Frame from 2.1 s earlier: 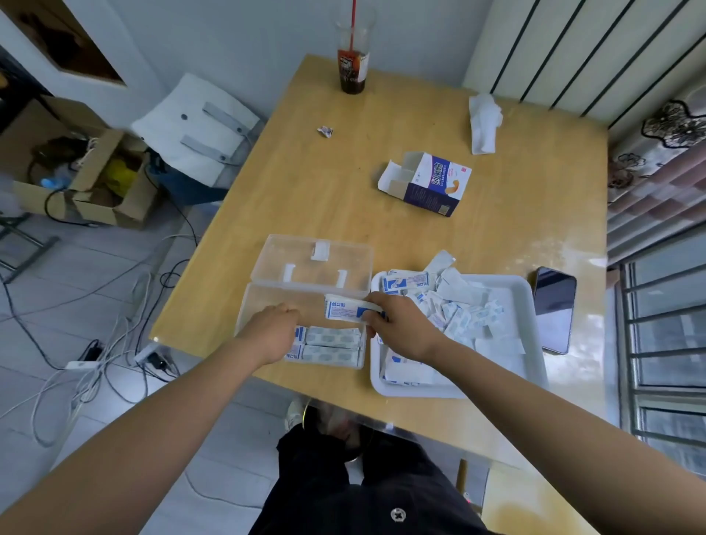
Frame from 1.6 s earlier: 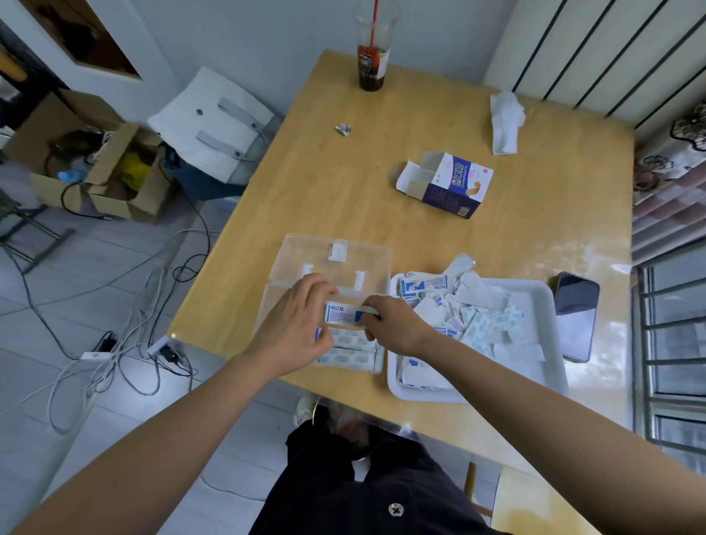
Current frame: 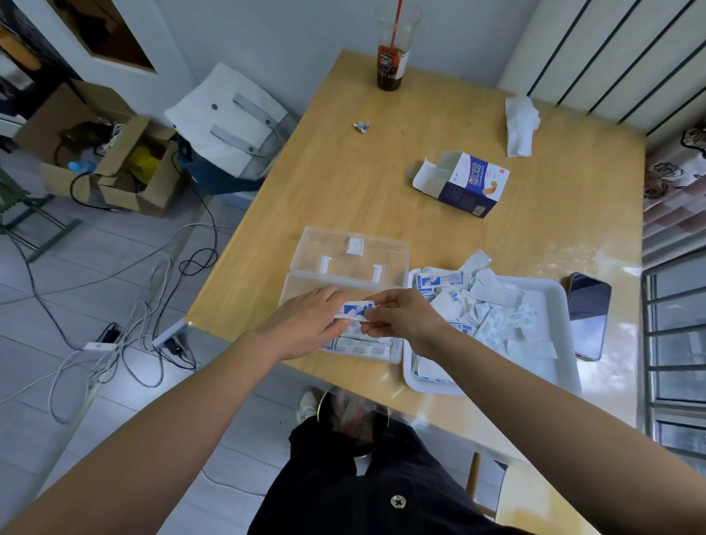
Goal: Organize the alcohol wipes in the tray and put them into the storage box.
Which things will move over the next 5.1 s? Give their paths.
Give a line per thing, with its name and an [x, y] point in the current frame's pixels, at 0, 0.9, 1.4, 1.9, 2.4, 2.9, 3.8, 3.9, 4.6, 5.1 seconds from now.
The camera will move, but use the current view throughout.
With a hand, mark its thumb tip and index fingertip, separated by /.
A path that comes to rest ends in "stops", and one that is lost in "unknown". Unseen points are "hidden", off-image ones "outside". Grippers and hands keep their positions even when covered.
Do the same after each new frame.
stack of blue-and-white wipe packets: [353, 310] [321, 304] stops
stack of blue-and-white wipe packets: hidden hidden hidden hidden hidden hidden [493, 312] [504, 309] [473, 324] [474, 327]
left hand: [350, 317]/[350, 301] [283, 296]/[281, 288] [283, 296]/[280, 287] [295, 280]/[283, 264] [449, 336]/[449, 325] [437, 347]/[420, 334] [442, 329]/[444, 321] [444, 320]/[448, 314] [485, 325]/[495, 324] [477, 330]/[482, 315]
right hand: [365, 315]/[365, 307] [339, 313]/[339, 310] [332, 307]/[332, 306] [354, 291]/[344, 292] [466, 337]/[463, 335] [458, 355]/[473, 363] [501, 311]/[501, 316] [514, 307]/[510, 309] [486, 310]/[490, 319] [479, 323]/[486, 329]

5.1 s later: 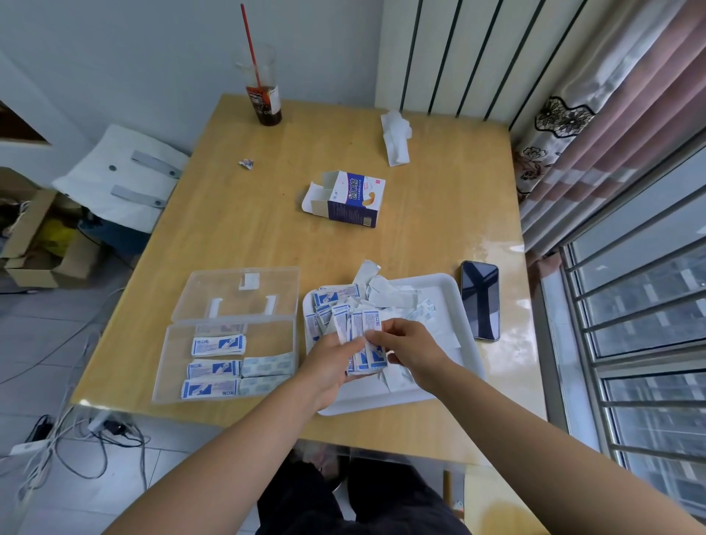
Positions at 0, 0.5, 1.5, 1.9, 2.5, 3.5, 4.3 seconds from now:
stack of blue-and-white wipe packets: [362, 338] [359, 339] [359, 344] [359, 348] [389, 332] [392, 341] [419, 353]
left hand: [365, 340]/[370, 323] [361, 344]/[362, 325] [357, 347]/[359, 331] [357, 346]/[359, 328] [353, 342]/[354, 330] [361, 335]/[355, 337] [344, 356]/[361, 356]
right hand: [365, 333]/[373, 337] [370, 332]/[379, 339] [370, 339]/[369, 347] [366, 343]/[367, 354] [388, 329]/[379, 331] [392, 333]/[374, 330] [424, 348]/[431, 357]

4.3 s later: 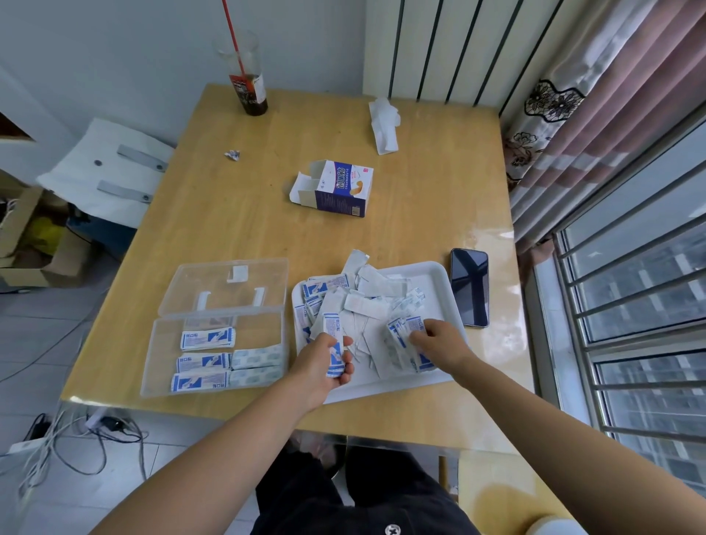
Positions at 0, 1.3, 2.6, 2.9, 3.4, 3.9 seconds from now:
stack of blue-and-white wipe packets: [408, 341] [362, 342] [363, 362] [364, 342] [328, 338] [287, 345]
left hand: [333, 346]/[350, 346] [352, 352]/[364, 331] [343, 363]/[345, 357] [338, 348]/[341, 339] [311, 347]/[312, 353] [264, 347]/[256, 362]
right hand: [413, 336]/[421, 345] [362, 344]/[368, 356] [375, 363]/[376, 361] [370, 344]/[372, 342] [323, 317]/[338, 346] [273, 338]/[276, 344]

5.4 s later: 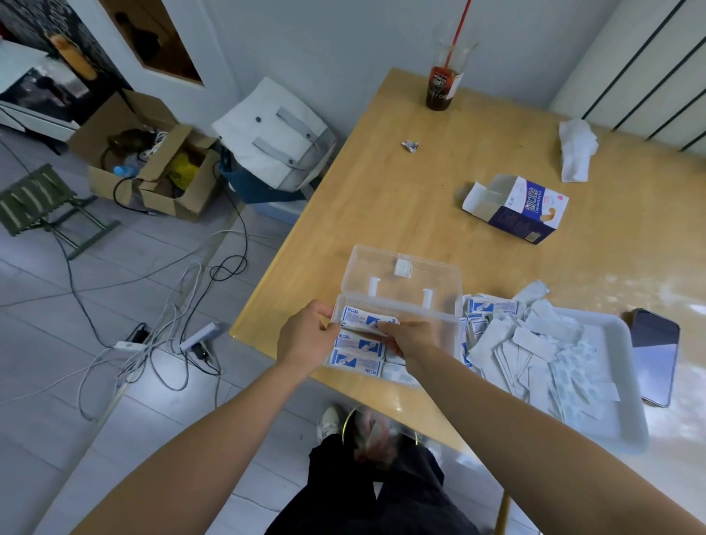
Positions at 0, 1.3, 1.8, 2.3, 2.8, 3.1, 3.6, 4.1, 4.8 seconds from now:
stack of blue-and-white wipe packets: hidden hidden hidden [516, 354] [521, 348] [519, 343] [503, 345] [528, 360] [538, 365]
left hand: [333, 319]/[331, 312] [452, 321]/[460, 320] [496, 374]/[469, 370] [516, 366]/[511, 364] [517, 358]/[508, 347] [512, 353]/[521, 343] [500, 363]/[513, 348] [539, 356]/[535, 354] [516, 309]/[543, 329]
right hand: [375, 324]/[385, 330] [507, 328]/[497, 324] [558, 385]/[567, 384] [545, 378]/[534, 362] [541, 389]/[549, 369] [548, 351]/[549, 353] [558, 349]/[561, 346] [536, 365]/[533, 379] [539, 373]/[525, 375]

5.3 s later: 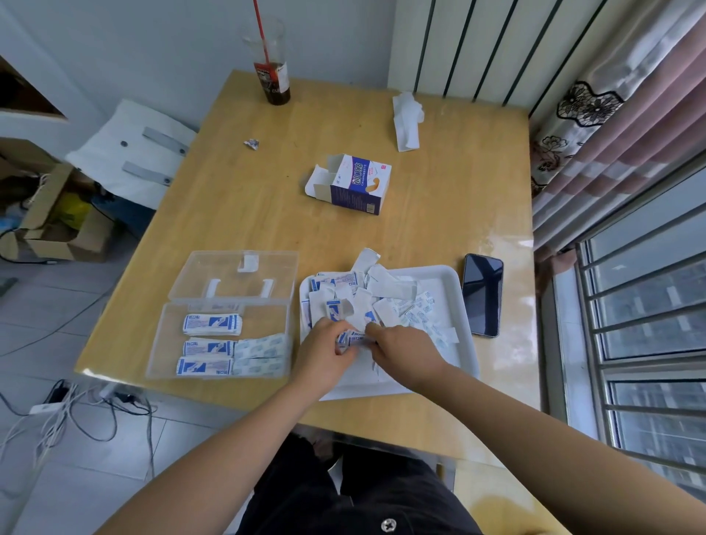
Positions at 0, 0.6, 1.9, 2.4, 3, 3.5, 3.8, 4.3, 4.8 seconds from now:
stack of blue-and-white wipe packets: [352, 340] [370, 350] [265, 332] [251, 328] [247, 320] [238, 340] stops
left hand: [358, 343]/[360, 335] [359, 356]/[365, 359] [211, 329]/[203, 349] [195, 316]/[200, 330] [184, 312]/[197, 315] [149, 317]/[147, 316] [161, 331]/[159, 326] [159, 333]/[157, 323] [159, 332]/[151, 321]
right hand: [369, 336]/[375, 335] [369, 358]/[368, 352] [245, 341]/[246, 341] [227, 329]/[225, 317] [222, 322]/[234, 312] [224, 340]/[231, 338] [223, 345]/[229, 339] [220, 339]/[230, 340] [236, 328]/[231, 338]

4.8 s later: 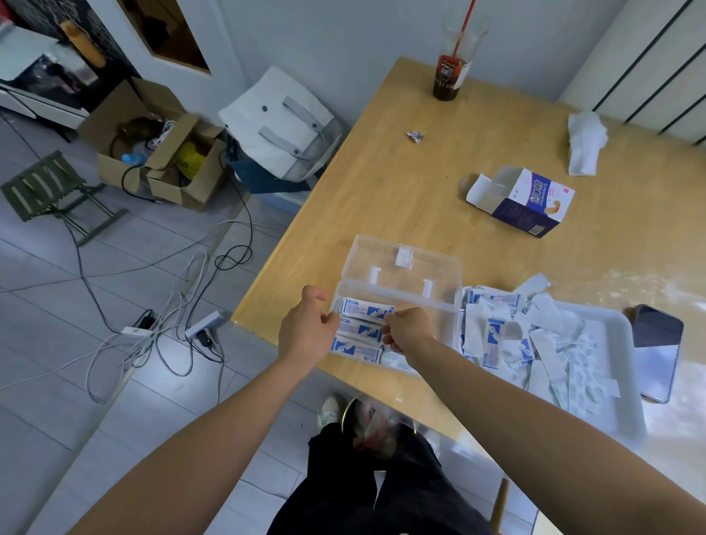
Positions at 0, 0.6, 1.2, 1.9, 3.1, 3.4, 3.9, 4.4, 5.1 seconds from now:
stack of blue-and-white wipe packets: [361, 330] [348, 327] [335, 324] stops
bunch of pale green patterned packets: hidden hidden hidden [576, 369] [594, 373] [562, 375] [496, 364] [497, 365] [514, 367]
left hand: [333, 308]/[325, 295] [389, 314]/[393, 311] [419, 313]/[417, 325] [526, 377]/[527, 361] [534, 359]/[537, 355] [577, 364]/[567, 371] [497, 362]/[512, 357] [497, 361]/[514, 361] [510, 358]/[523, 354]
right hand: [392, 320]/[385, 329] [436, 318]/[424, 320] [497, 342]/[511, 345] [552, 392]/[591, 367] [588, 375]/[578, 371] [553, 382]/[542, 379] [530, 342]/[550, 356] [565, 353]/[581, 360] [537, 355]/[547, 371]

